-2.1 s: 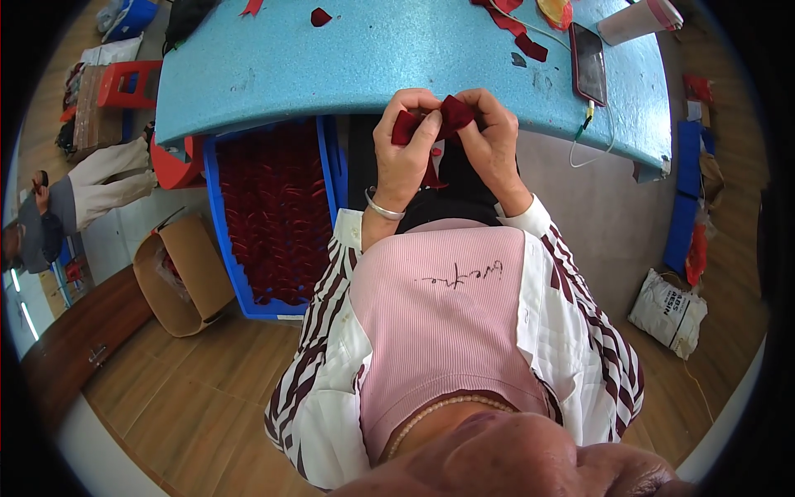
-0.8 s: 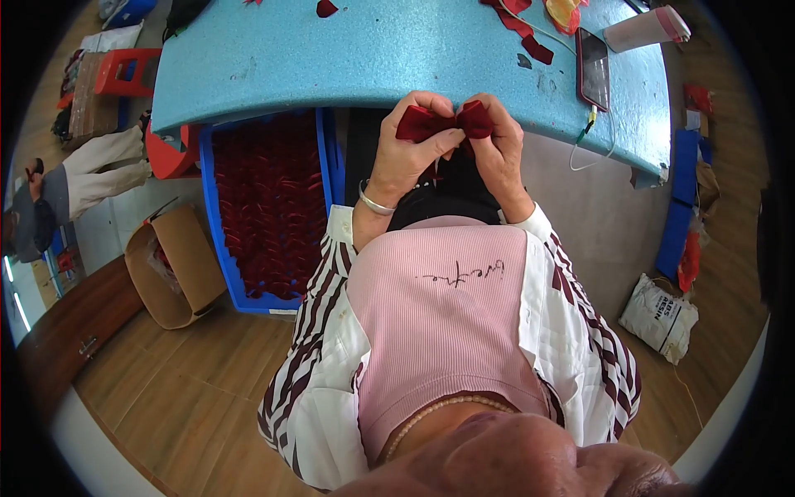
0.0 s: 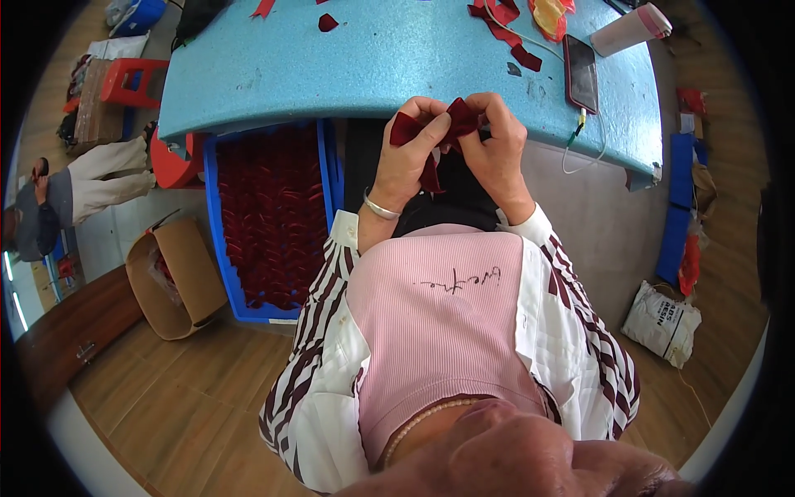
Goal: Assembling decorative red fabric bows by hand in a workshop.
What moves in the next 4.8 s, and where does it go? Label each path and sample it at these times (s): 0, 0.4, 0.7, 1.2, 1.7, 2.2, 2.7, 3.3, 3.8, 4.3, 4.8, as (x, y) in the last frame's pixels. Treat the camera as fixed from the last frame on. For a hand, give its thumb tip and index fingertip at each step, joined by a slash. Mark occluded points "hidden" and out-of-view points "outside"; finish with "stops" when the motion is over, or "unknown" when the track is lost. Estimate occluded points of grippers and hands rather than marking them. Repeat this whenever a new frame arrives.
dark red velvet bow: (440, 125) (440, 123) (441, 167) (411, 184) (401, 187) (401, 182) (345, 261) (369, 233) (442, 136) (448, 148) (433, 117)
left hand: (446, 121)/(447, 114) (449, 113)/(445, 103) (449, 150)/(443, 147) (406, 162)/(403, 162) (395, 163)/(391, 167) (402, 196)/(391, 176) (354, 289)/(337, 256) (372, 273)/(355, 236) (445, 147)/(434, 124) (454, 159)/(439, 140) (439, 120)/(433, 112)
right hand: (463, 115)/(469, 106) (474, 117)/(469, 103) (465, 163)/(466, 144) (438, 183)/(437, 163) (456, 178)/(447, 170) (441, 159)/(432, 153) (368, 258)/(367, 247) (391, 237)/(389, 208) (462, 131)/(450, 128) (464, 143)/(454, 144) (467, 111)/(469, 105)

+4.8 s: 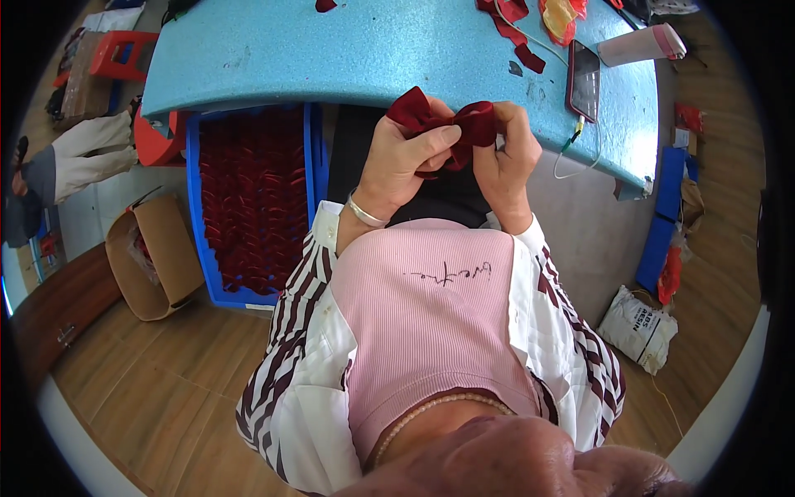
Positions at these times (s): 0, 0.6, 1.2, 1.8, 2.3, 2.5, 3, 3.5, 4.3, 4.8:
dark red velvet bow: (447, 124) (437, 137) (429, 115) (435, 78) (411, 51) (398, 48) (393, 33) (442, 56) (450, 119) (378, 306)
left hand: (455, 131)/(448, 120) (441, 137)/(438, 129) (427, 114)/(423, 112) (421, 90)/(414, 64) (419, 88)/(417, 58) (402, 78)/(401, 50) (388, 58)/(395, 37) (433, 84)/(440, 49) (405, 131)/(410, 114) (367, 323)/(345, 319)
right hand: (483, 121)/(486, 115) (478, 144)/(470, 133) (455, 128)/(447, 123) (457, 98)/(454, 114) (413, 30)/(416, 18) (376, 36)/(377, 27) (362, 11)/(369, 7) (454, 77)/(451, 58) (473, 176)/(476, 163) (389, 314)/(376, 295)

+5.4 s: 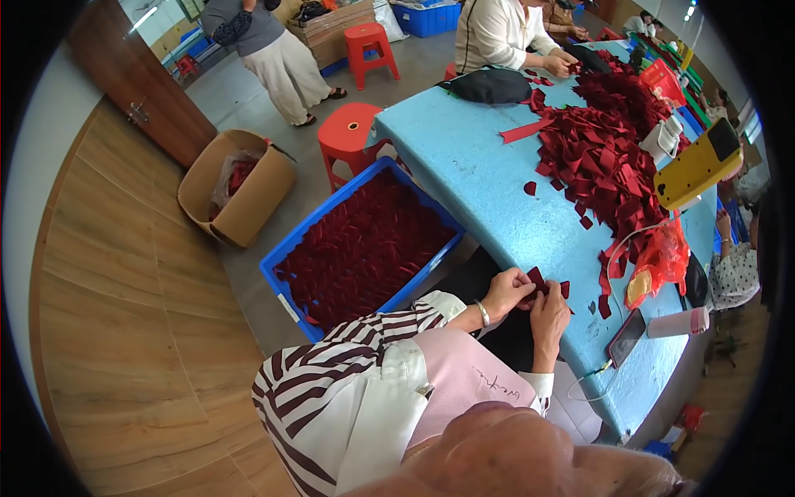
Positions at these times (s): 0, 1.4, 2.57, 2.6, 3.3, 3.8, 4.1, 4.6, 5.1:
dark red velvet bow: (543, 288) (574, 272) (562, 278) (561, 279) (560, 284) stops
left hand: (534, 285)/(529, 284) (570, 268)/(569, 267) (562, 278)/(564, 277) (562, 281)/(563, 280) (562, 286)/(564, 280) (564, 287)/(563, 277) (566, 291)/(564, 282) (564, 291)/(562, 280) (560, 293)/(558, 285)
right hand: (544, 291)/(550, 282) (581, 284)/(575, 282) (584, 287)/(582, 287) (581, 281)/(580, 279) (566, 281)/(567, 281) (572, 283)/(571, 284) stops

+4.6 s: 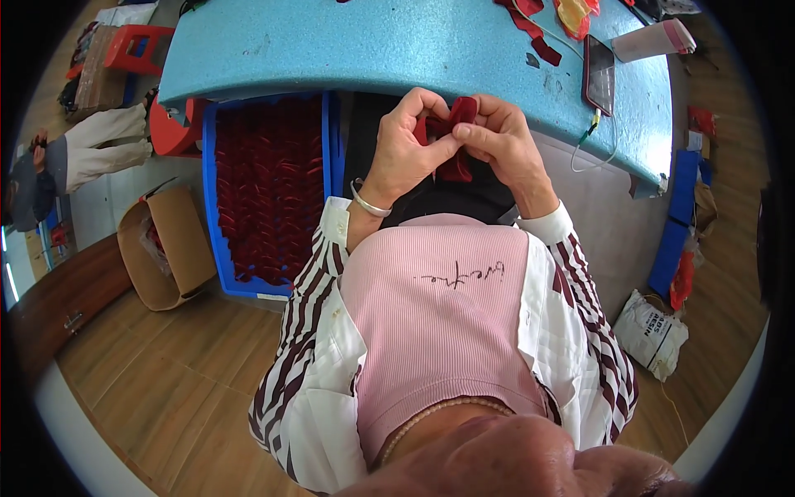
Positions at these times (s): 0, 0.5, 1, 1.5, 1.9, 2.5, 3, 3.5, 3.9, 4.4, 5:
dark red velvet bow: (452, 133) (454, 136) (454, 138) (453, 133) (459, 133) (451, 117) (453, 111) (452, 107) (454, 101) (459, 99) (466, 104)
left hand: (465, 137)/(447, 116) (463, 139)/(446, 129) (466, 141)/(453, 119) (466, 137)/(456, 122) (466, 129)/(466, 118) (446, 106)/(444, 107) (441, 104)/(449, 100) (448, 105)/(452, 96) (447, 98)/(454, 91) (454, 96)/(465, 92) (463, 98)/(471, 92)
right hand: (456, 122)/(460, 120) (465, 111)/(475, 121) (470, 107)/(476, 103) (461, 90)/(466, 105) (454, 92)/(456, 106) (473, 101)/(466, 113) (481, 117)/(477, 97) (482, 114)/(477, 92) (485, 105)/(480, 83) (490, 103)/(484, 74) (497, 100)/(495, 77)

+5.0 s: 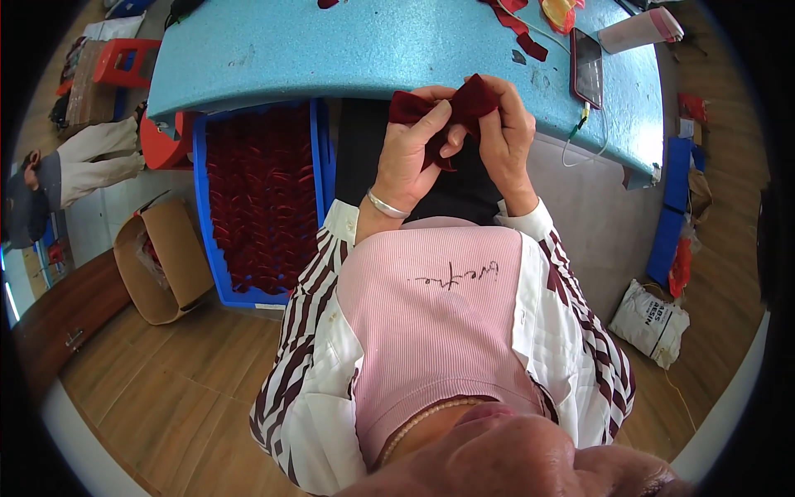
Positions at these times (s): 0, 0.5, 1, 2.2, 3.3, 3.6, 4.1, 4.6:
dark red velvet bow: (448, 109) (453, 111) (465, 108) (623, 188) (448, 240) (397, 298) (321, 357) (366, 275)
left hand: (444, 104)/(453, 96) (456, 101)/(457, 97) (466, 97)/(469, 96) (631, 177)/(626, 173) (477, 292)/(451, 229) (419, 354)/(390, 315) (334, 438)/(302, 394) (407, 353)/(334, 315)
right hand: (481, 103)/(477, 79) (481, 116)/(481, 81) (485, 102)/(504, 76) (652, 170)/(658, 170) (497, 227)/(474, 218) (456, 280)/(425, 282) (401, 326)/(374, 323) (446, 242)/(421, 257)

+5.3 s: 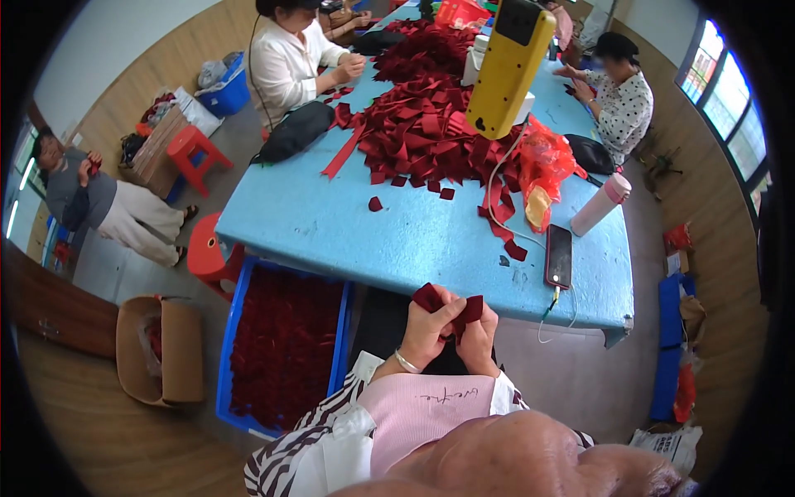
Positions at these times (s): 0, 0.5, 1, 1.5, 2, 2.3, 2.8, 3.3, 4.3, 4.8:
dark red velvet bow: (450, 309) (458, 321) (452, 306) (446, 296) (440, 296) (440, 291) (440, 287) (440, 284) (442, 296) (442, 303)
left hand: (462, 301)/(450, 301) (470, 316)/(459, 314) (458, 298)/(449, 301) (444, 295)/(448, 294) (449, 302)/(445, 294) (445, 294)/(439, 287) (442, 283)/(441, 283) (440, 281)/(441, 280) (435, 303)/(440, 303) (434, 312)/(437, 311)
right hand: (468, 302)/(458, 312) (471, 312)/(461, 324) (468, 298)/(460, 309) (459, 298)/(453, 292) (452, 295)/(446, 296) (455, 289)/(446, 288) (455, 286)/(450, 283) (461, 284)/(455, 278) (458, 293)/(456, 285) (443, 304)/(441, 305)

